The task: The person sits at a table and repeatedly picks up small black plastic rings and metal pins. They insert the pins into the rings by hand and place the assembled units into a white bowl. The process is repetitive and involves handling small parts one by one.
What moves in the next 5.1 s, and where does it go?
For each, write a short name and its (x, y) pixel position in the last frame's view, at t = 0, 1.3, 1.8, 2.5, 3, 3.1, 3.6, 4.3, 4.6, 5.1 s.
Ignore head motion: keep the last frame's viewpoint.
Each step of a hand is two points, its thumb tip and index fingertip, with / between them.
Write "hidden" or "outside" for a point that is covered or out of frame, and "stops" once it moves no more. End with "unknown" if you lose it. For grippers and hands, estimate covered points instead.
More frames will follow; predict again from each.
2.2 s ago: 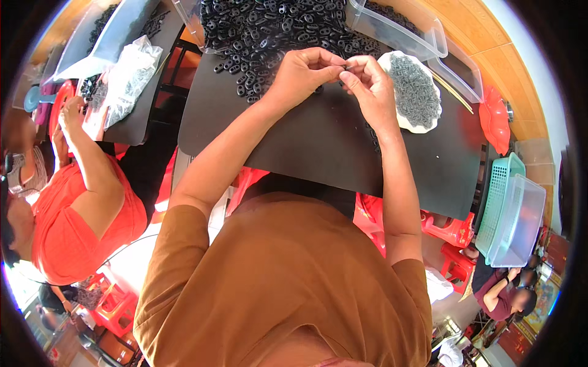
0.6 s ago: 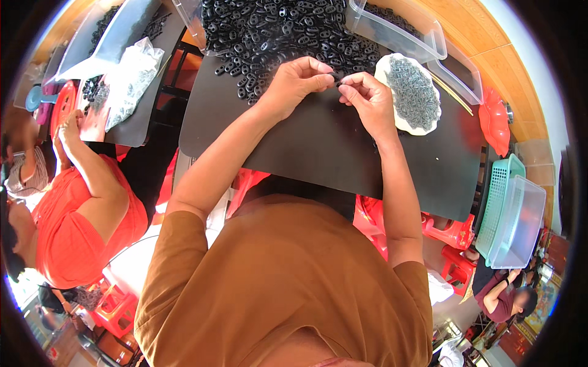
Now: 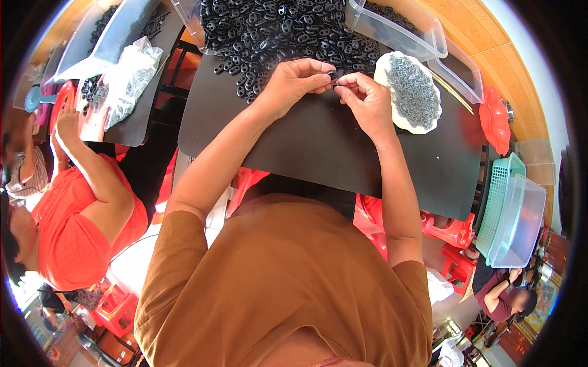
black plastic oval ring: (334, 75) (333, 82) (331, 90) (332, 89) (331, 90) stops
left hand: (327, 78)/(331, 71) (328, 85)/(329, 79) (324, 90)/(327, 85) (326, 90)/(331, 83) (325, 90)/(330, 84) (326, 90)/(330, 85) stops

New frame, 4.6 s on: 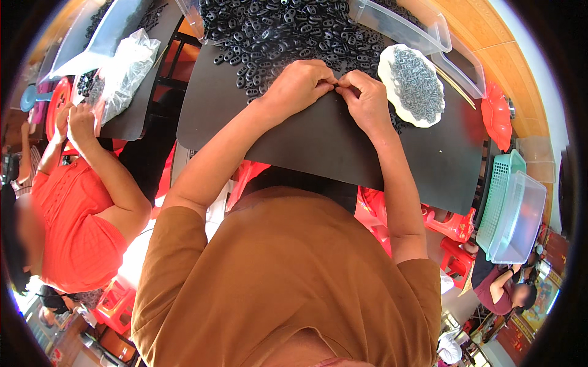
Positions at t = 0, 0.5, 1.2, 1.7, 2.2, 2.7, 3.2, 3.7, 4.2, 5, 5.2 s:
black plastic oval ring: (334, 85) (334, 86) (335, 85) (344, 75) (344, 76) (347, 78) (348, 78) (346, 74) (343, 74) (340, 77) (342, 79)
left hand: (330, 84)/(333, 80) (330, 85)/(333, 80) (330, 85)/(332, 81) (338, 76)/(339, 75) (338, 70)/(339, 77) (342, 75)/(344, 71) (341, 79)/(345, 72) (339, 73)/(343, 69) (338, 78)/(340, 67) (338, 81)/(340, 70) (338, 82)/(340, 72)
right hand: (340, 88)/(346, 87) (341, 88)/(346, 87) (339, 88)/(345, 87) (349, 79)/(348, 73) (352, 77)/(348, 73) (355, 77)/(352, 72) (353, 80)/(353, 73) (353, 79)/(354, 74) (350, 79)/(353, 71) (345, 86)/(348, 80) (346, 89)/(350, 81)

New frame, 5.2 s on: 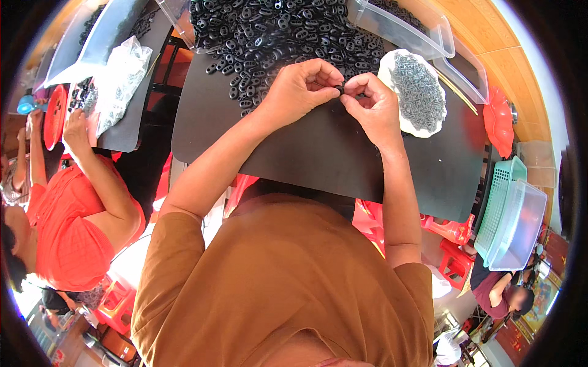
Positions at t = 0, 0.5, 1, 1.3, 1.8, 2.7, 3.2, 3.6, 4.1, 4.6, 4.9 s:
left hand: (335, 91)/(337, 81) (334, 94)/(336, 86) (334, 93)/(335, 87) (335, 95)/(335, 88) (335, 98)/(335, 90) (332, 97)/(332, 91) (331, 95)/(333, 85) (331, 94)/(332, 85) (332, 97)/(333, 91) (331, 97)/(330, 91) (328, 98)/(327, 92)

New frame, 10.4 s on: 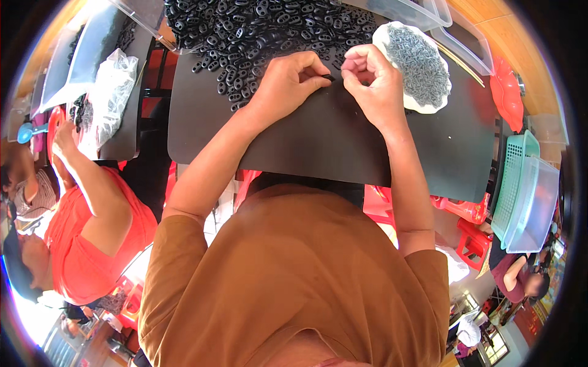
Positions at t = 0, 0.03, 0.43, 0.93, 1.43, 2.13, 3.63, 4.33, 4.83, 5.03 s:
right hand: (346, 73)/(348, 60) (344, 73)/(346, 58) (338, 80)/(334, 66) (337, 81)/(336, 66) (336, 81)/(337, 72) (346, 73)/(345, 63) (336, 79)/(336, 74) (337, 79)/(331, 64) (338, 79)/(336, 75) (338, 79)/(336, 72)

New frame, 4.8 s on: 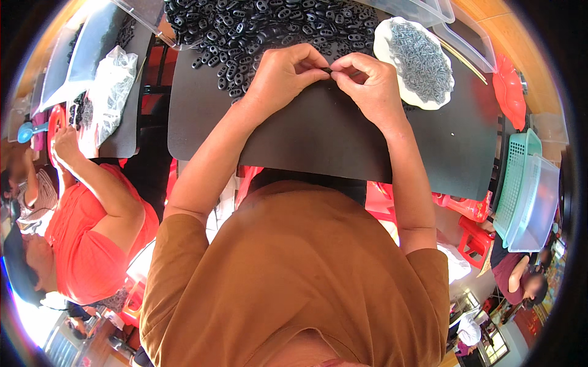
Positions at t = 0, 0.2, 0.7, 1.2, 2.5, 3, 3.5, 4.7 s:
black plastic oval ring: (326, 70) (329, 73) (331, 76) (326, 69) (312, 46) (316, 46) (322, 45) (323, 51)
small black plastic insert: hidden hidden hidden (323, 86) (330, 89) (348, 60) (340, 42) (329, 53)
left hand: (322, 73)/(321, 68) (322, 75)/(321, 70) (325, 78)/(324, 72) (322, 71)/(319, 66) (305, 47)/(308, 37) (313, 48)/(317, 38) (312, 44)/(318, 35) (318, 53)/(316, 44)
right hand: (338, 74)/(336, 69) (338, 74)/(336, 66) (340, 77)/(343, 72) (346, 73)/(343, 66) (334, 98)/(332, 86) (352, 59)/(350, 56) (347, 37)/(345, 32) (333, 52)/(331, 48)

